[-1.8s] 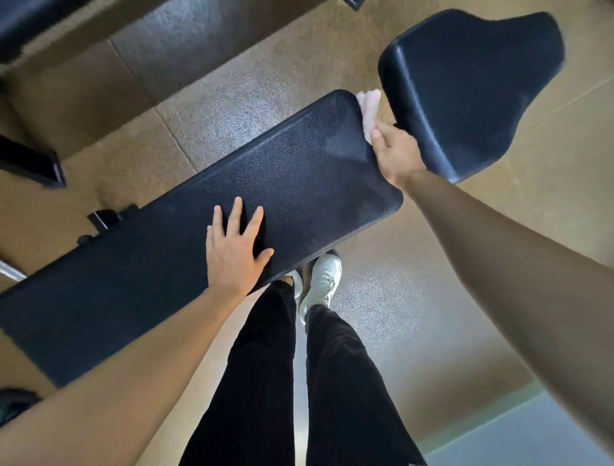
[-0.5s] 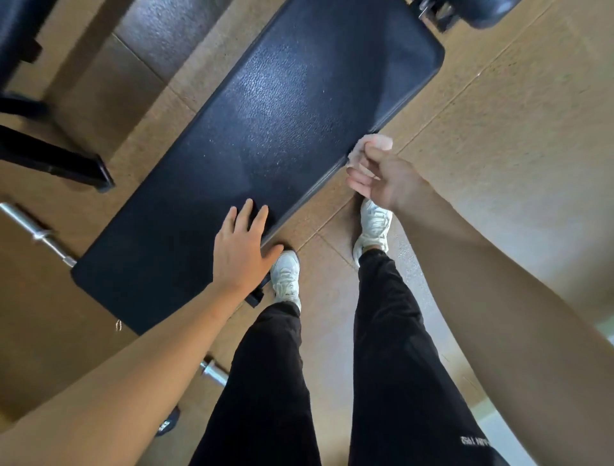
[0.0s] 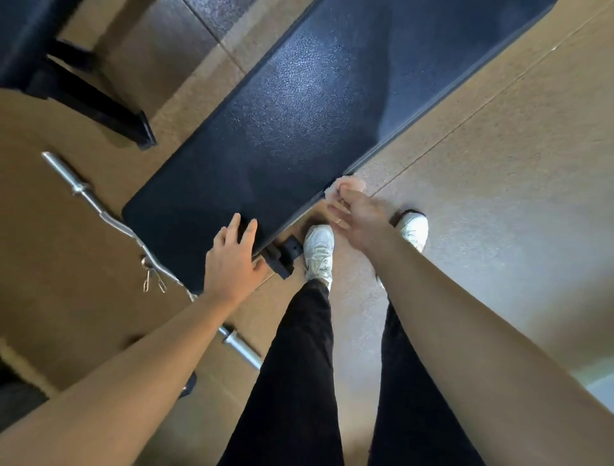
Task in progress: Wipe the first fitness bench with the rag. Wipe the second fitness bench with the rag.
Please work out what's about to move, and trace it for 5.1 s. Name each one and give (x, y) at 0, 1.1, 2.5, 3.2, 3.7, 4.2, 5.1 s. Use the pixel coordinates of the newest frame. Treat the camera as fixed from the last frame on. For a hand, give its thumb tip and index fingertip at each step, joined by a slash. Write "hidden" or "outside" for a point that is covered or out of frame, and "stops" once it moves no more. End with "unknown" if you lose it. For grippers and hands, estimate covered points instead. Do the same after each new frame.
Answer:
pink and white striped rag: (343, 188) (148, 375) outside outside outside outside outside
left hand: (263, 258)/(251, 220) (121, 391)/(117, 381) outside outside outside outside outside
right hand: (335, 189)/(335, 192) (175, 361)/(189, 360) outside outside outside (14, 11)/outside (37, 0)/outside

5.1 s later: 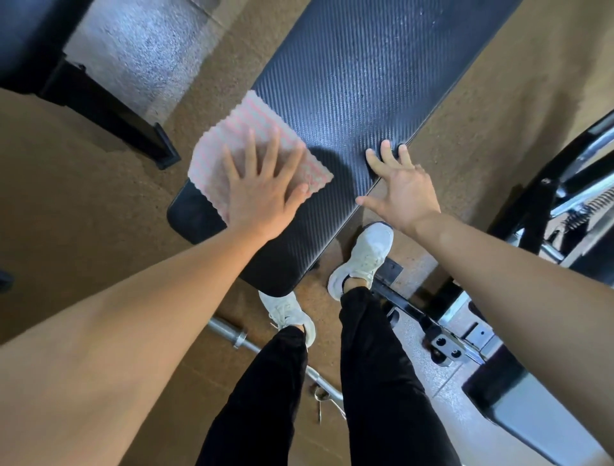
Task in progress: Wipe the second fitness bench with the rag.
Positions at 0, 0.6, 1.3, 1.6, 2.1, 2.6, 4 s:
pink and white striped rag: (254, 159) (286, 100) (360, 109) (343, 22) (408, 50) outside outside
left hand: (305, 182)/(295, 144) (326, 116)/(321, 78) (400, 156)/(416, 121) (376, 28)/outside (450, 102)/(457, 60) outside outside
right hand: (359, 197)/(370, 150) (417, 114)/(449, 63) (456, 77)/(458, 51) (463, 60)/(494, 2) (500, 50)/(493, 2) (522, 11)/outside outside

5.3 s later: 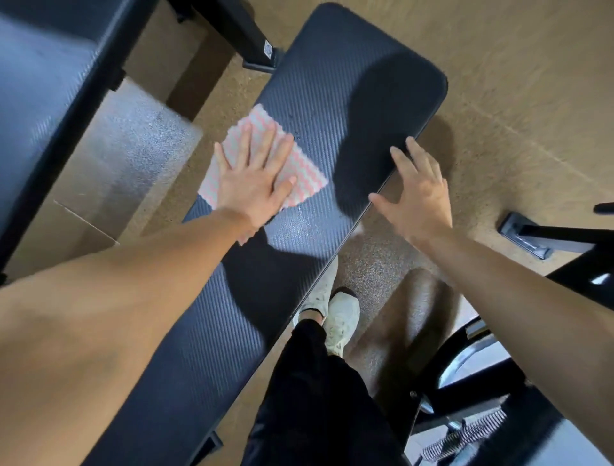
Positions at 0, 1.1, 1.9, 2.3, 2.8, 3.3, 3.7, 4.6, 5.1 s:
pink and white striped rag: (259, 168) (300, 96) (358, 79) (361, 54) (389, 78) (460, 33) (423, 55) (285, 33) (254, 71)
left hand: (288, 171)/(282, 133) (334, 98)/(316, 64) (404, 91)/(394, 54) (411, 49)/(393, 20) (374, 98)/(358, 58) (364, 113)/(334, 82) (365, 119)/(335, 82) (344, 112)/(301, 93) (280, 159)/(245, 166)
right hand: (373, 193)/(394, 149) (407, 164)/(397, 143) (455, 101)/(443, 82) (456, 94)/(443, 82) (413, 91)/(413, 32) (473, 17)/(460, 18) (424, 76)/(421, 57) (309, 59)/(279, 45) (286, 116)/(240, 103)

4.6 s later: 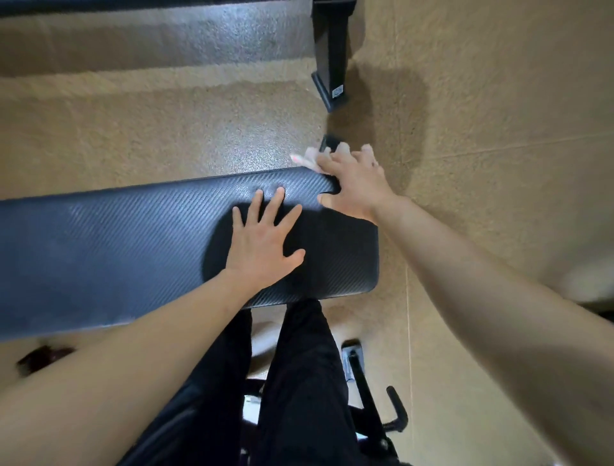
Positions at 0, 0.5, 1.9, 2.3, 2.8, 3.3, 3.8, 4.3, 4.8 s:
pink and white striped rag: (324, 159) (280, 159) outside outside outside outside outside outside outside
left hand: (303, 249)/(296, 203) (233, 238)/(209, 208) (10, 300)/outside outside outside outside outside outside outside
right hand: (319, 194)/(316, 157) (269, 210)/(251, 162) (15, 249)/(5, 201) outside outside outside outside outside outside

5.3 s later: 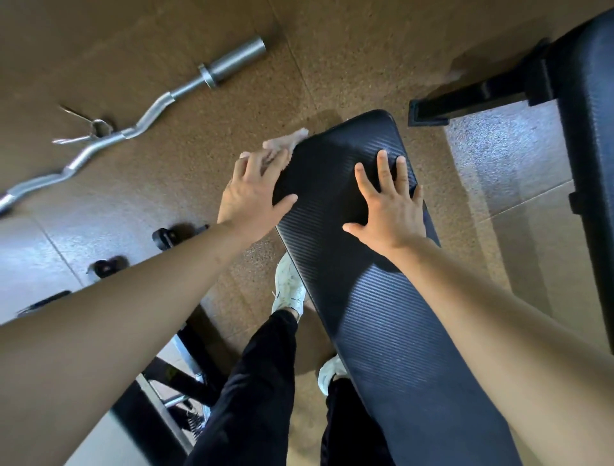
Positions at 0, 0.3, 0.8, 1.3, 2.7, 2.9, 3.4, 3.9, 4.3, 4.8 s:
pink and white striped rag: (281, 146) (258, 178) (294, 277) (330, 357) outside outside outside outside outside outside
left hand: (291, 198)/(280, 151) (292, 224)/(266, 184) (305, 281)/(307, 286) (315, 333)/(336, 339) outside outside outside outside outside outside
right hand: (345, 224)/(362, 162) (345, 225)/(363, 163) (357, 301)/(370, 264) (404, 396)/(425, 365) outside outside outside outside outside outside

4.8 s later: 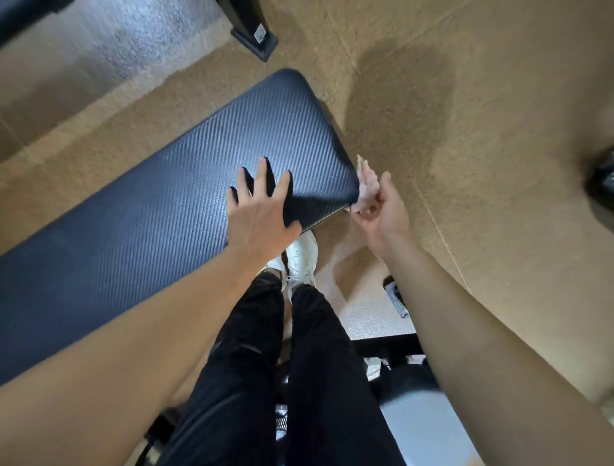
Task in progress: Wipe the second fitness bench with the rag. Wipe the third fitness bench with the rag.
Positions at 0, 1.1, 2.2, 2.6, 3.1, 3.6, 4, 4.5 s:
pink and white striped rag: (366, 187) (286, 82) outside hidden outside outside outside outside
left hand: (293, 223)/(281, 176) (273, 216)/(256, 169) outside unknown
right hand: (381, 173)/(360, 173) (297, 136)/(282, 104) outside unknown

